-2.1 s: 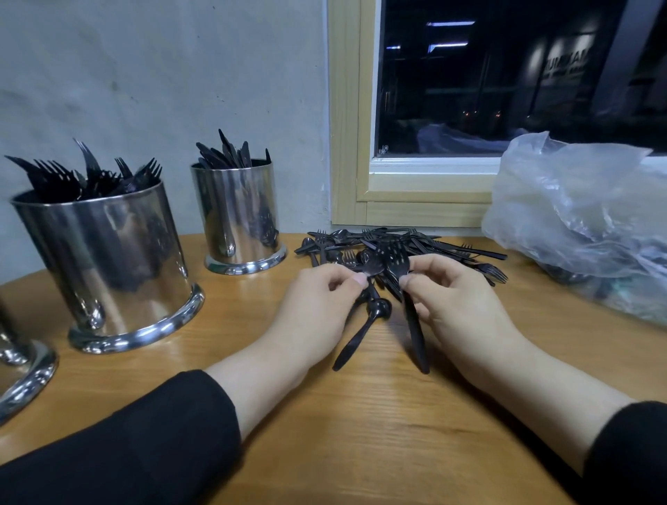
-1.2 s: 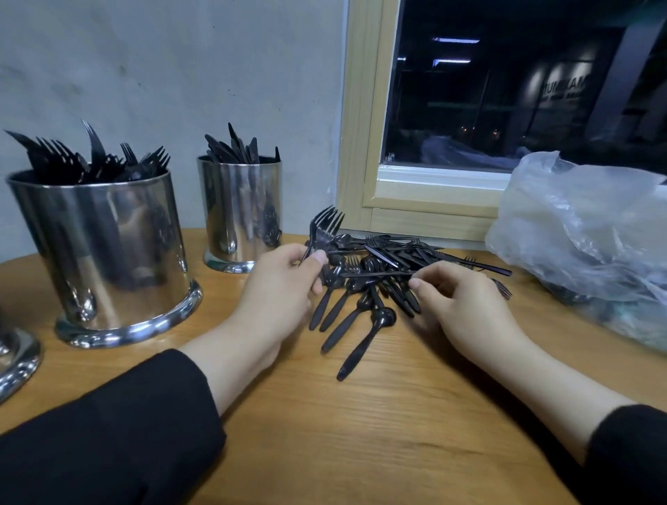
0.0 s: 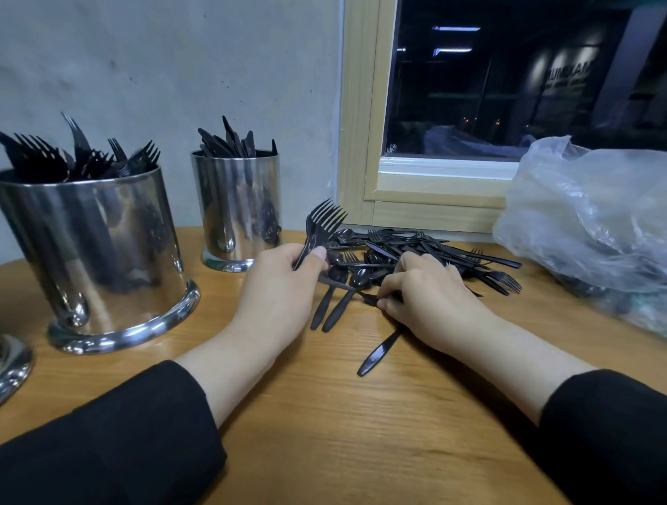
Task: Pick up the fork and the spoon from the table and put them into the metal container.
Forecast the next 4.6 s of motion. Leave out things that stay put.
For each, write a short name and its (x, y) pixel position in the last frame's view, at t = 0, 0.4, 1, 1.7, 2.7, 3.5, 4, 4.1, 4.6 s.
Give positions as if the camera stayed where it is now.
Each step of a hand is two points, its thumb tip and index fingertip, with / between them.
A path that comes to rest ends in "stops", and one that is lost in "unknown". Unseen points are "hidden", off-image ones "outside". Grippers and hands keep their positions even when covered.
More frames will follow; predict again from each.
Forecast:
bunch of black plastic forks: (316, 235) (302, 222) (324, 261) (294, 237) (360, 285) (284, 227) (291, 227) (296, 230) (324, 247)
bunch of black plastic spoons: hidden hidden hidden hidden hidden (308, 213) (314, 220) (320, 221) (344, 240)
small black plastic fork: (349, 288) (339, 297) (343, 310) hidden hidden hidden hidden hidden hidden
black plastic spoon: (384, 348) (384, 348) (384, 348) (384, 348) (400, 280) hidden hidden hidden hidden
small black plastic spoon: (345, 301) (345, 301) (345, 301) (345, 301) hidden (341, 318) (359, 263) (361, 253) (349, 280)
left hand: (317, 243)/(325, 270) (300, 233)/(308, 262) (324, 268)/(311, 295) (309, 251)/(305, 280) (373, 295)/(356, 327) (290, 241)/(288, 279) (302, 248)/(309, 269) (309, 252)/(318, 268) (344, 258)/(345, 285)
right hand: (375, 297)/(374, 295) (367, 311)/(368, 305) (364, 312)/(364, 302) (366, 284)/(365, 288) (417, 290)/(406, 281) (334, 296)/(340, 300) (364, 282)/(367, 250) (363, 269)/(361, 254) (345, 262)/(339, 257)

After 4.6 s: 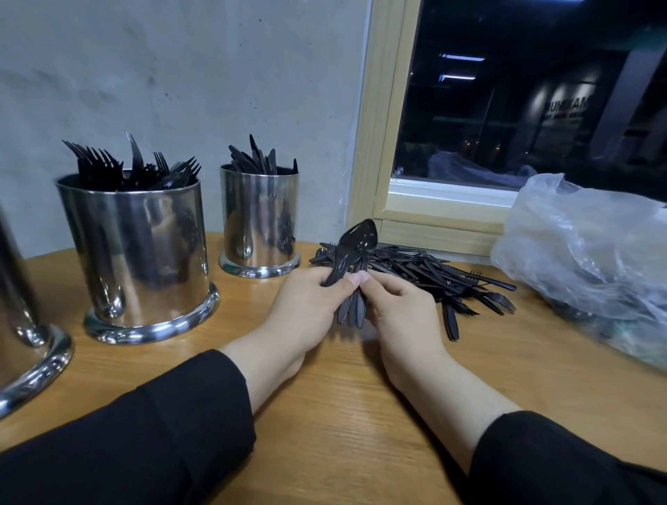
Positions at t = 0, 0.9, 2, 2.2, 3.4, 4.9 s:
bunch of black plastic forks: (341, 260) (295, 237) (330, 249) (329, 247) (353, 262) (323, 242)
bunch of black plastic spoons: (359, 255) (322, 241) (356, 245) (356, 244) (388, 269) (342, 236)
small black plastic spoon: (331, 308) (324, 315) (354, 273) (352, 274) hidden hidden
left hand: (359, 271)/(358, 296) (313, 262)/(311, 269) (338, 270)/(350, 274) (341, 266)/(350, 274) (364, 280)/(364, 301) (342, 250)/(333, 282)
right hand: (358, 275)/(353, 270) (321, 305)/(321, 298) (356, 271)/(344, 268) (355, 272)/(345, 297) (408, 240)/(396, 271) (397, 266)/(402, 272)

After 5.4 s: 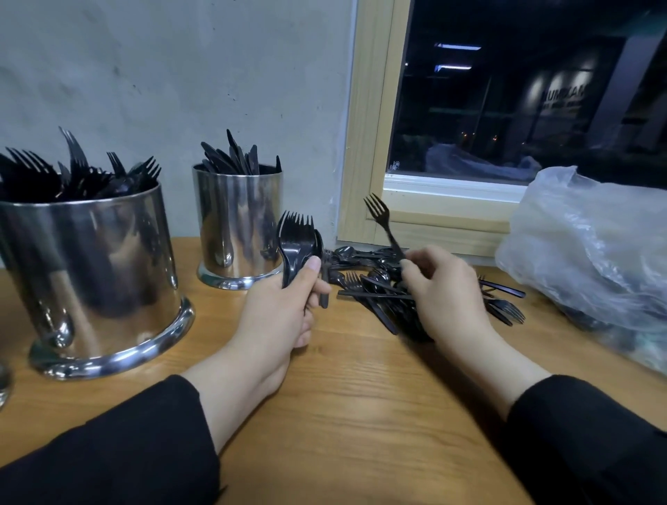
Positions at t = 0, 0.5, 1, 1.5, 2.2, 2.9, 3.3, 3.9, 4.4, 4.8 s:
bunch of black plastic forks: (296, 255) (300, 257) (272, 252) (267, 250) (287, 253) (293, 261) (290, 257) (265, 254) (268, 255) (303, 258)
bunch of black plastic spoons: (316, 248) (319, 250) (291, 243) (288, 241) (307, 244) (319, 247) (321, 248) (292, 237) (295, 236) (345, 260)
small black plastic fork: (389, 231) (313, 292) hidden hidden hidden hidden hidden hidden hidden hidden
black plastic fork: hidden hidden hidden (333, 281) (307, 297) hidden hidden hidden hidden hidden
small black plastic fork: hidden hidden hidden hidden hidden (361, 305) (348, 298) (297, 262) hidden hidden
left hand: (315, 259)/(325, 290) (323, 264)/(326, 296) (293, 258)/(305, 281) (291, 257)/(297, 284) (316, 261)/(319, 286) (326, 261)/(317, 295) (318, 258)/(320, 300) (290, 250)/(299, 284) (309, 256)/(314, 280) (343, 276)/(330, 304)
right hand: (405, 260)/(398, 258) (335, 302)/(340, 325) (316, 285)/(315, 273) (348, 291)/(337, 293) (340, 290)/(331, 293) (361, 310)/(376, 314) (362, 314)/(372, 317) (312, 294)/(302, 297) (308, 302)/(291, 291) (359, 254)/(374, 237)

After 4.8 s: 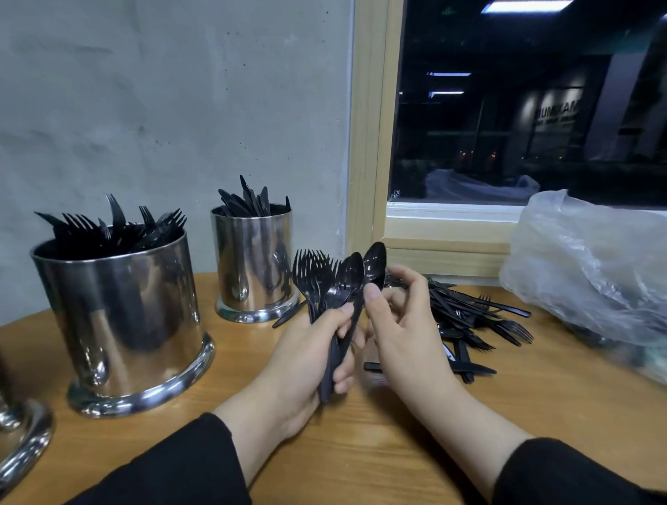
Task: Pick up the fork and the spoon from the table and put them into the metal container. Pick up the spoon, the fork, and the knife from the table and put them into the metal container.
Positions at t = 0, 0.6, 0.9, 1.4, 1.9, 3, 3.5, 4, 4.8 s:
bunch of black plastic forks: (316, 293) (332, 301) (354, 310) (345, 303) (236, 296) outside (40, 275) (122, 143) (100, 231)
bunch of black plastic spoons: (354, 292) (369, 307) (386, 304) (382, 311) (297, 316) hidden outside stops
left hand: (353, 308)/(342, 335) (369, 322)/(366, 354) (376, 334)/(358, 357) (364, 324)/(351, 349) (249, 305)/(280, 330) outside (65, 313)/(50, 354) (34, 280)/(42, 237) (265, 354)/(275, 329)
right hand: (367, 286)/(379, 270) (382, 284)/(372, 314) (384, 272)/(376, 298) (374, 278)/(370, 285) (308, 243)/(310, 259) outside outside/(25, 245) (84, 61)/(122, 88) (349, 322)/(344, 318)

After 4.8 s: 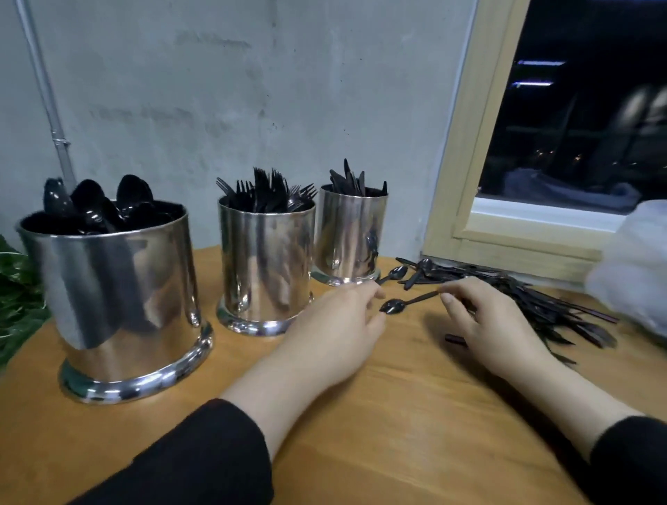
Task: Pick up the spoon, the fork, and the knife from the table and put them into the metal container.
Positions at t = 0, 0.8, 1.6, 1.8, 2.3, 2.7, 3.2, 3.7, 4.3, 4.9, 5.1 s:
pile of black plastic cutlery: (526, 302) (526, 302) (501, 304) (504, 305) (521, 352) (526, 370) (579, 392) stops
small bunch of black plastic spoons: hidden hidden hidden hidden hidden hidden (518, 296) (486, 300) (473, 297) (538, 309) (552, 328)
left hand: (382, 306)/(386, 290) (435, 299)/(440, 296) (457, 276)/(431, 258) (470, 273)/(448, 263) (501, 295)/(483, 318) (483, 301)/(474, 306) (543, 297)/(556, 316) (499, 290)/(512, 302) (470, 306)/(483, 322) (519, 331)/(549, 343) (535, 346)/(561, 358)
right hand: (444, 296)/(437, 293) (441, 308)/(430, 301) (549, 297)/(551, 315) (546, 297)/(544, 313) (546, 328)/(537, 341) (567, 325)/(571, 346) (562, 331)/(562, 356) (616, 368)/(628, 382) (515, 361)/(507, 354) (602, 309)/(613, 331) (598, 313)/(608, 348)

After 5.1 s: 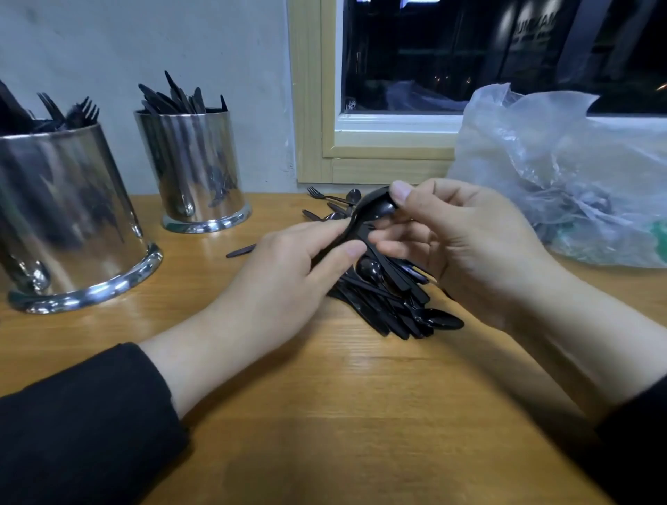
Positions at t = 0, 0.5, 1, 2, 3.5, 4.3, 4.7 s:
small bunch of black plastic spoons: (360, 216) (349, 207) (354, 205) (310, 188) (314, 215) (295, 205) (289, 203)
black plastic spoon: (419, 313) (422, 310) (388, 222) hidden hidden hidden hidden
left hand: (353, 240)/(377, 245) (336, 231)/(344, 242) (329, 228)/(361, 228) (294, 197)/(314, 228) (341, 231)/(338, 249) (327, 214)/(326, 243) (321, 206)/(324, 250)
right hand: (394, 187)/(402, 221) (435, 333)/(476, 335) (411, 217)/(429, 240) (360, 289)/(365, 282) (348, 254)/(351, 268) (327, 275)/(327, 275) (340, 246)/(324, 279)

